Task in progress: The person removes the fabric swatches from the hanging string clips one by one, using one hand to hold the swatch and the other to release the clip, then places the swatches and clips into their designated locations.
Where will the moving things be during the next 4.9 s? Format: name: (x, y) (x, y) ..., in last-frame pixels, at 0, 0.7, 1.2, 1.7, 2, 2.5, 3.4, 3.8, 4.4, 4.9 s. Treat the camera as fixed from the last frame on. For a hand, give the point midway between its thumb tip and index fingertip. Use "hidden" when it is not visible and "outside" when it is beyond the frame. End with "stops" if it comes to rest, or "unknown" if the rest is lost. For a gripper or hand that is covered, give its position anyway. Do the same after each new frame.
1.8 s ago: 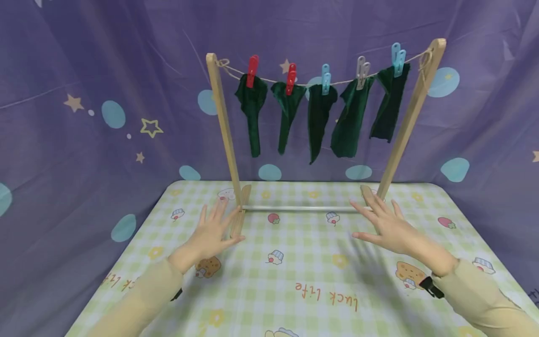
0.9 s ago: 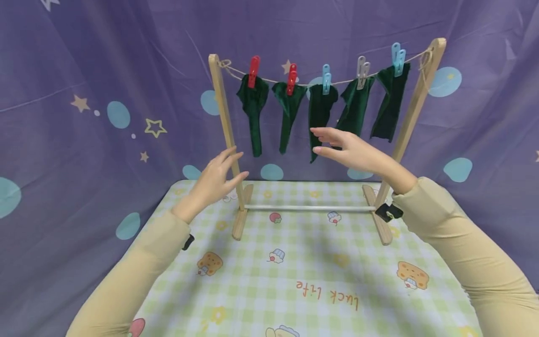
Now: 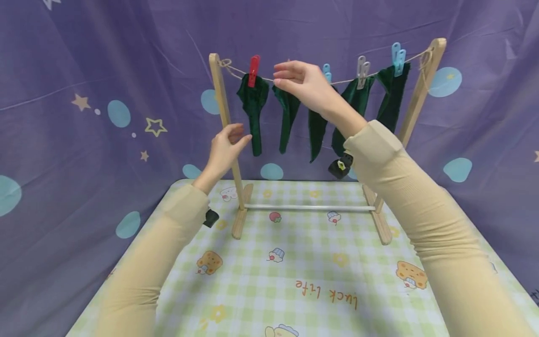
dark green fabric swatch: (253, 107) (253, 107) (254, 108) (254, 109) (252, 106) (253, 102) (248, 156) (237, 171) (229, 187) (217, 197)
red clothespin: (253, 71) (253, 71) (254, 73) (253, 74) (254, 71) (260, 60) (274, 59) (281, 86) (307, 128) (326, 165)
left hand: (241, 130) (242, 130) (246, 131) (247, 133) (244, 130) (240, 126) (236, 144) (230, 154) (218, 171) (208, 182)
right hand: (268, 75) (255, 62) (252, 60) (248, 61) (251, 59) (259, 49) (275, 51) (282, 77) (308, 121) (325, 160)

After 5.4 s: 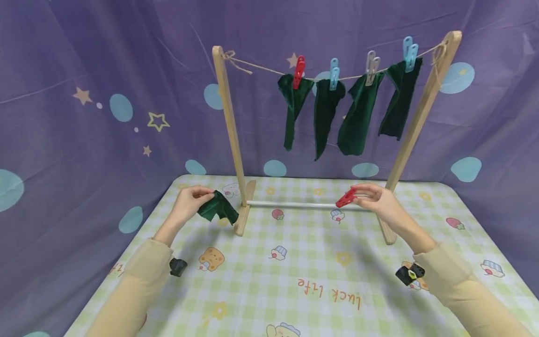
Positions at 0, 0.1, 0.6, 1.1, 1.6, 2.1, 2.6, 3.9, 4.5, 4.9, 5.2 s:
dark green fabric swatch: (218, 207) (217, 207) (209, 208) (203, 215) (197, 226) (200, 238) (201, 241) (200, 249) stops
red clothespin: (346, 198) (347, 203) (355, 214) (355, 217) (354, 220) (354, 222) (354, 224) stops
left hand: (207, 193) (205, 193) (196, 197) (188, 207) (184, 223) (184, 240) (180, 252) (193, 230) (223, 205) (238, 185) (249, 173)
right hand: (346, 194) (348, 198) (355, 210) (355, 215) (354, 219) (356, 221) (356, 223) (358, 204) (351, 181) (345, 162) (342, 147)

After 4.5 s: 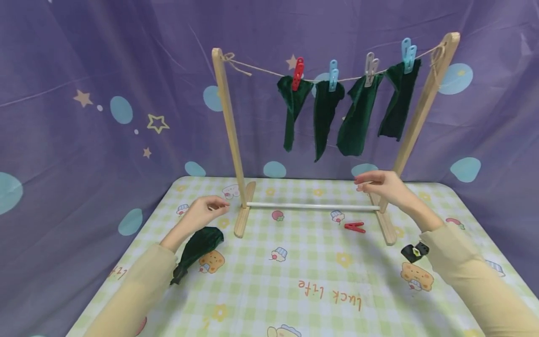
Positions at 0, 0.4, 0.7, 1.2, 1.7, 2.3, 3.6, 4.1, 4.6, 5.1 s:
left hand: (223, 207) (238, 187) (249, 174) (260, 152) (275, 134) (280, 125) (286, 126) (283, 130) (279, 132) (276, 128)
right hand: (351, 182) (344, 163) (342, 148) (332, 118) (316, 88) (306, 69) (293, 61) (296, 64) (296, 67) (297, 62)

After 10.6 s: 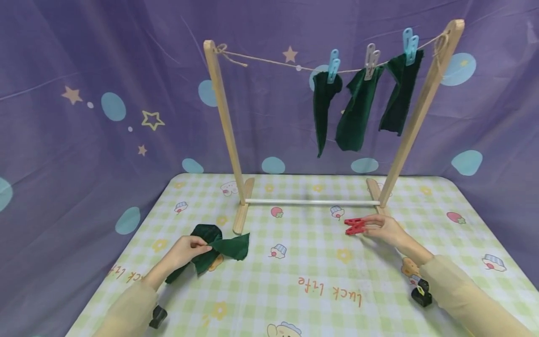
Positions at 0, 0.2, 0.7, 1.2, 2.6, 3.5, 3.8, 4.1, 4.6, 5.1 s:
dark green fabric swatch: (221, 249) (221, 251) (219, 258) (218, 261) (223, 268) stops
left hand: (204, 249) (202, 254) (197, 265) (195, 271) (227, 216) (271, 160) (284, 142) (298, 128) (308, 118) (310, 118)
right hand: (356, 225) (357, 228) (357, 232) (358, 234) (358, 172) (353, 104) (350, 82) (344, 65) (335, 53) (328, 53)

